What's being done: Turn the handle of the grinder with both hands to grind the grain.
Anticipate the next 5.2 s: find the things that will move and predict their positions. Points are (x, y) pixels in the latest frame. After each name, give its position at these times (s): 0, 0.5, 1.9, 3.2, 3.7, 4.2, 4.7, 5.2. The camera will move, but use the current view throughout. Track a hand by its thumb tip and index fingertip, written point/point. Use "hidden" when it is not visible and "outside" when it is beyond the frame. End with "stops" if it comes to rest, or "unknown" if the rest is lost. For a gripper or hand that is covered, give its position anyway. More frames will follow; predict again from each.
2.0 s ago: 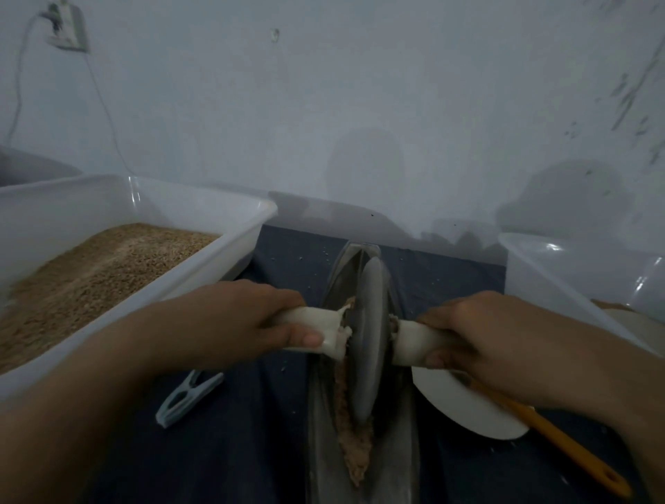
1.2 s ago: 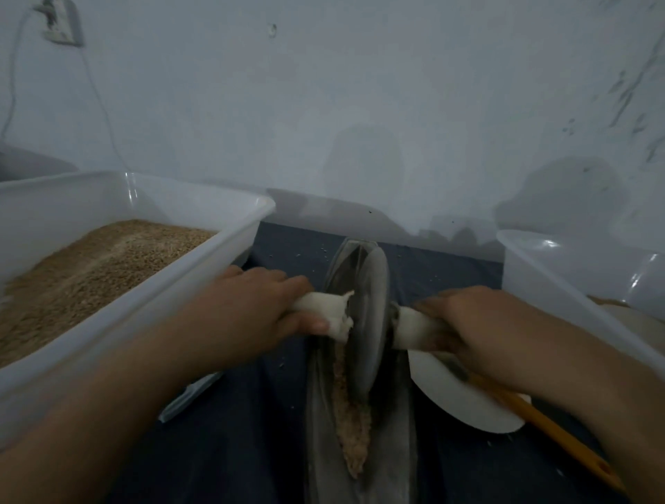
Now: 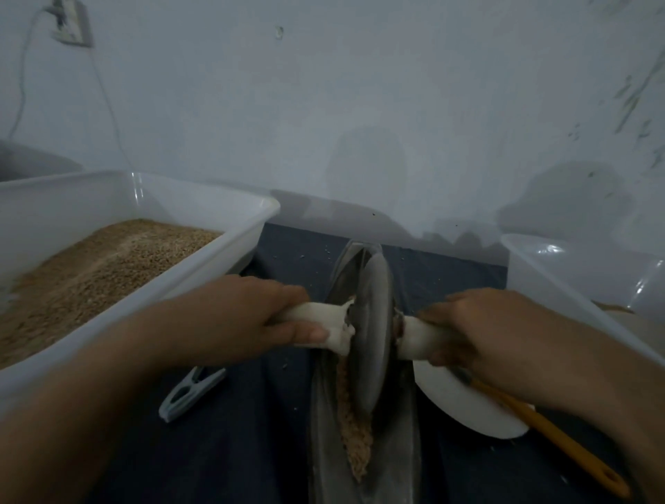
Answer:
metal grinding wheel with white handles: (372, 333) (369, 294) (367, 314) (375, 348) (371, 309) (369, 304) (380, 352) (368, 306)
left hand: (326, 338)/(312, 325) (334, 297)/(322, 263) (332, 316)/(321, 294) (321, 345)/(311, 336) (332, 322)/(318, 285) (335, 314)/(313, 282) (328, 348)/(307, 336) (329, 318)/(317, 292)
right hand: (414, 337)/(403, 328) (410, 302)/(395, 272) (417, 314)/(394, 298) (424, 371)/(406, 355) (419, 324)/(401, 297) (429, 321)/(405, 297) (424, 387)/(400, 347) (411, 320)/(398, 294)

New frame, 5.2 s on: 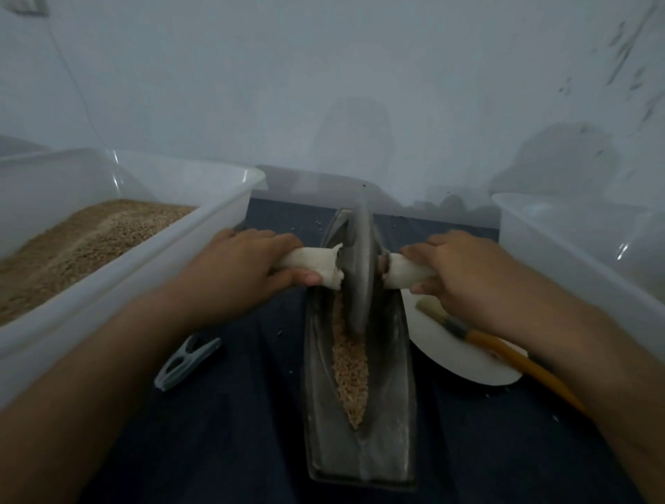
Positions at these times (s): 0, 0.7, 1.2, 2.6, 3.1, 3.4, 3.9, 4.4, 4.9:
metal grinding wheel with white handles: (361, 268) (361, 263) (367, 286) (368, 289) (365, 297) (361, 276) (368, 308) (360, 268) (359, 275)
left hand: (321, 279)/(308, 257) (324, 268)/(311, 238) (324, 291)/(305, 278) (330, 294)/(340, 260) (306, 291)/(314, 284) (309, 264)/(312, 252) (306, 306)/(293, 303) (320, 274)/(302, 256) (319, 275)/(288, 273)
right hand: (404, 280)/(391, 255) (405, 275)/(392, 248) (425, 293)/(401, 283) (407, 296)/(405, 291) (404, 311)/(424, 310) (406, 285)/(415, 282) (405, 326)/(422, 318) (394, 273)/(393, 258) (396, 281)/(386, 247)

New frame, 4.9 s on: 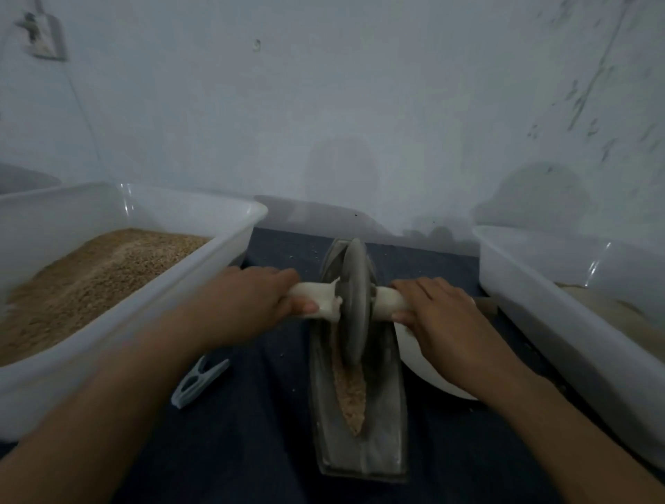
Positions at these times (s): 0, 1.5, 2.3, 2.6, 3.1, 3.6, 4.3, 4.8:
metal grinding wheel with white handles: (355, 301) (359, 309) (356, 304) (356, 303) (355, 299) (361, 330) (356, 310) (354, 294)
left hand: (320, 301)/(292, 299) (318, 315)/(297, 306) (320, 308)/(296, 301) (320, 311)/(301, 297) (320, 304)/(299, 296) (309, 326)/(280, 333) (319, 320)/(296, 310) (321, 294)/(305, 271)
right hand: (388, 306)/(378, 276) (396, 312)/(385, 297) (385, 305)/(381, 289) (382, 311)/(374, 282) (384, 301)/(376, 276) (393, 340)/(381, 319) (382, 315)/(369, 286) (385, 299)/(379, 272)

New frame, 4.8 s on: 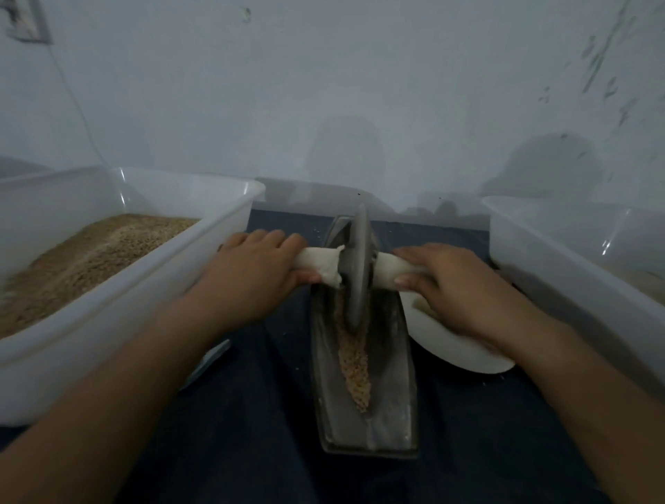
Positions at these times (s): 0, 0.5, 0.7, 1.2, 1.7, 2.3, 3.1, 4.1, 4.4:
metal grinding wheel with white handles: (359, 268) (365, 305) (363, 289) (362, 295) (359, 264) (360, 284) (360, 279) (357, 265) (362, 299)
left hand: (323, 269)/(306, 246) (304, 312)/(283, 310) (319, 297)/(291, 292) (312, 306)/(291, 303) (323, 266)/(311, 241) (321, 289)/(293, 287) (327, 286)/(304, 281) (323, 265)/(310, 244) (312, 303)/(291, 306)
right hand: (391, 272)/(384, 244) (400, 314)/(376, 291) (395, 290)/(377, 263) (393, 300)/(373, 273) (392, 267)/(380, 234) (391, 284)/(373, 259) (390, 279)/(371, 250) (392, 268)/(378, 237) (397, 307)/(369, 272)

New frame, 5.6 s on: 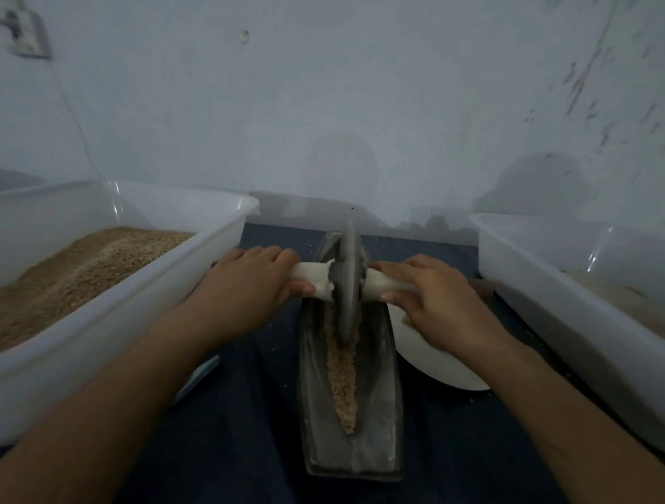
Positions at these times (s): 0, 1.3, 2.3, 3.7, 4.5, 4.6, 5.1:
metal grinding wheel with white handles: (349, 283) (349, 315) (348, 280) (344, 310) (355, 310) (352, 291) (357, 323)
left hand: (314, 280)/(298, 266) (304, 321)/(293, 318) (310, 282)/(298, 257) (297, 319)/(285, 322) (311, 314)/(309, 307) (316, 291)/(307, 269) (311, 326)/(310, 321)
right hand: (379, 285)/(364, 255) (379, 323)/(354, 289) (379, 286)/(364, 252) (376, 312)/(349, 271) (385, 319)/(358, 288) (382, 297)/(364, 265) (392, 344)/(362, 314)

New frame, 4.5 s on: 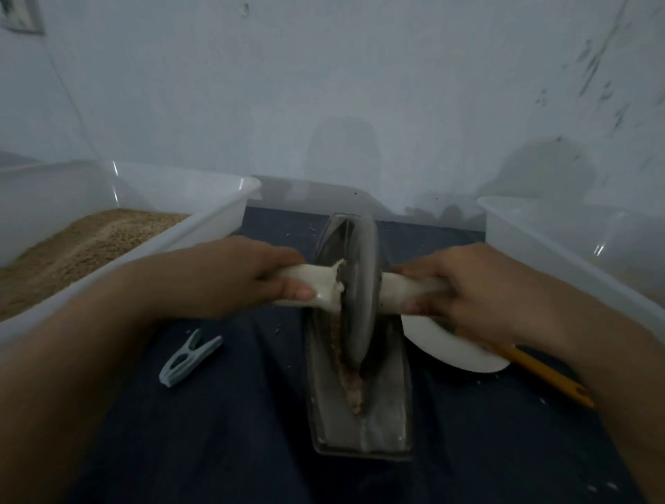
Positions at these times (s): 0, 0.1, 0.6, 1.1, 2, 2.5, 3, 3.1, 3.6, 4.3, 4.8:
metal grinding wheel with white handles: (361, 290) (357, 272) (364, 303) (354, 266) (357, 284) (355, 261) (362, 304) (359, 290) (359, 288) (355, 272) (352, 274)
left hand: (316, 292)/(313, 288) (320, 271)/(310, 250) (316, 304)/(315, 301) (316, 270)/(318, 237) (317, 290)/(335, 260) (317, 261)/(319, 221) (308, 308)/(341, 290) (314, 296)/(335, 276) (314, 296)/(342, 255) (317, 278)/(328, 233) (315, 276)/(323, 249)
right hand: (392, 300)/(364, 268) (388, 278)/(370, 246) (400, 324)/(369, 294) (384, 275)/(368, 243) (389, 298)/(366, 261) (391, 266)/(375, 236) (397, 318)/(367, 285) (396, 297)/(365, 264) (393, 295)/(365, 263) (386, 279)/(365, 243) (389, 275)/(366, 241)

